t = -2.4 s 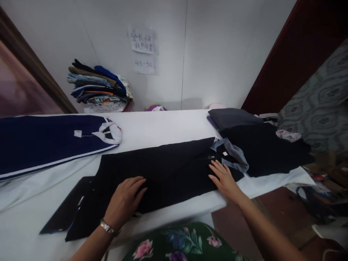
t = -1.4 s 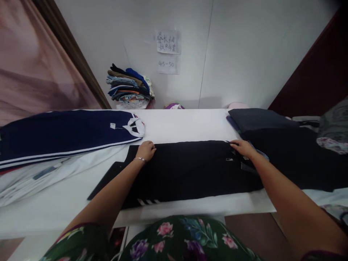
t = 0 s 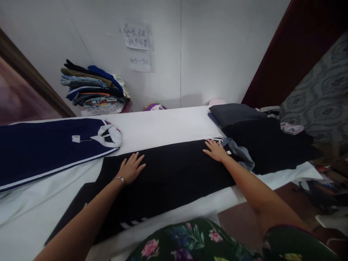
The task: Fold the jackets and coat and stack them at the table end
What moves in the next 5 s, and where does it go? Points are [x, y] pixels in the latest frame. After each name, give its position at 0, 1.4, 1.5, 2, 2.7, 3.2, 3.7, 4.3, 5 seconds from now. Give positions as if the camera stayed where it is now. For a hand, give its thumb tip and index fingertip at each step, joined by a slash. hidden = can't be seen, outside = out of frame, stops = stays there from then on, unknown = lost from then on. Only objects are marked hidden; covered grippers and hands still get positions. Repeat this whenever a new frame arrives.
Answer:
black jacket with white stripes and grey collar: [169, 176] [170, 175] [169, 177] [161, 178] [175, 176] [177, 174] stops
left hand: [143, 165]/[144, 157] [145, 203]/[145, 197] [145, 203]/[145, 195] [138, 202]/[137, 194] [101, 198]/[100, 191] [105, 175]/[96, 185] [108, 178]/[106, 177] [106, 181]/[111, 180] [101, 193]/[106, 192]
right hand: [203, 150]/[203, 143] [225, 164]/[222, 160] [219, 170]/[215, 162] [206, 178]/[204, 163] [182, 177]/[179, 160] [169, 187]/[167, 173] [169, 186]/[164, 176] [168, 180]/[164, 172] [183, 173]/[170, 171]

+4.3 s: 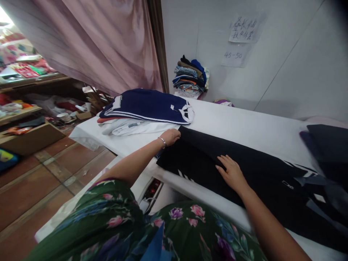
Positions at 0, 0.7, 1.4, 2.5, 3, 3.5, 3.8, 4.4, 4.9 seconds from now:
black jacket with white stripes and grey collar: [228, 168] [229, 168] [226, 168] [203, 152] [197, 149] [198, 149] [199, 150] stops
left hand: [180, 138]/[181, 139] [176, 142]/[177, 144] [183, 136]/[174, 134] [174, 122]/[175, 111] [173, 121]/[166, 116] [211, 147]/[210, 140] stops
right hand: [218, 165]/[217, 158] [234, 170]/[221, 160] [211, 172]/[210, 161] [209, 163]/[211, 151] [296, 187]/[298, 178] [295, 192]/[300, 196] [305, 194]/[302, 190] [294, 175]/[304, 169] [304, 205]/[309, 198]

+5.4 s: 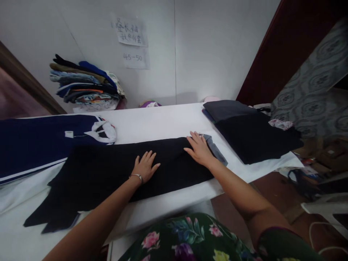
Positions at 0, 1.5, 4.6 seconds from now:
black jacket with white stripes and grey collar: [141, 170] [165, 164] [166, 170]
left hand: [158, 163]/[155, 154] [161, 167]/[157, 156] [85, 172]/[73, 179]
right hand: [187, 147]/[188, 136] [175, 160]/[173, 151] [188, 156]/[187, 147]

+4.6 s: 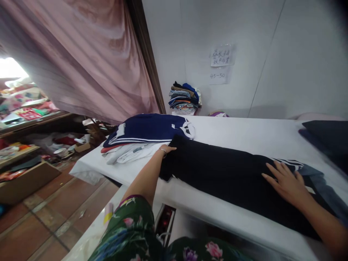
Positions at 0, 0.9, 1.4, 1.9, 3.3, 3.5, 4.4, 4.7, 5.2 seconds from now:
black jacket with white stripes and grey collar: [234, 178] [214, 167] [235, 172] [259, 184] [274, 184] [274, 183] [258, 183] [255, 180] [258, 178]
right hand: [267, 178]/[266, 167] [235, 176]/[234, 164] [239, 151]/[233, 142] unknown

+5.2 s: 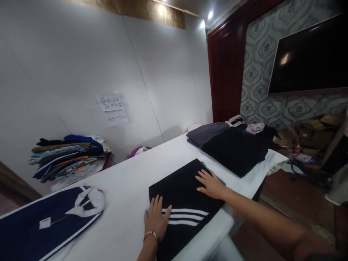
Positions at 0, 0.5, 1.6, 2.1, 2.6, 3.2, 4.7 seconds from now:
black jacket with white stripes and grey collar: [184, 201] [188, 200] [174, 214] [178, 211] [180, 212] [175, 214] [172, 215]
right hand: [197, 187]/[195, 175] [217, 187]/[216, 177] [180, 186]/[181, 174] [194, 179]/[196, 171] [201, 184]/[200, 189] [200, 186]/[199, 172] [202, 199]/[199, 184]

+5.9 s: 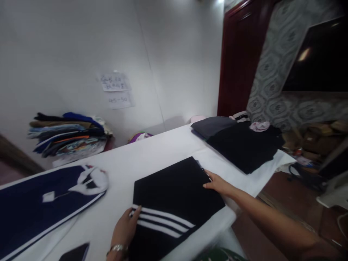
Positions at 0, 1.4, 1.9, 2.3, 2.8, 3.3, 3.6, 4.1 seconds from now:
black jacket with white stripes and grey collar: [174, 201] [178, 194] [179, 198] [183, 201] [172, 207] [171, 202] [177, 205] [178, 203]

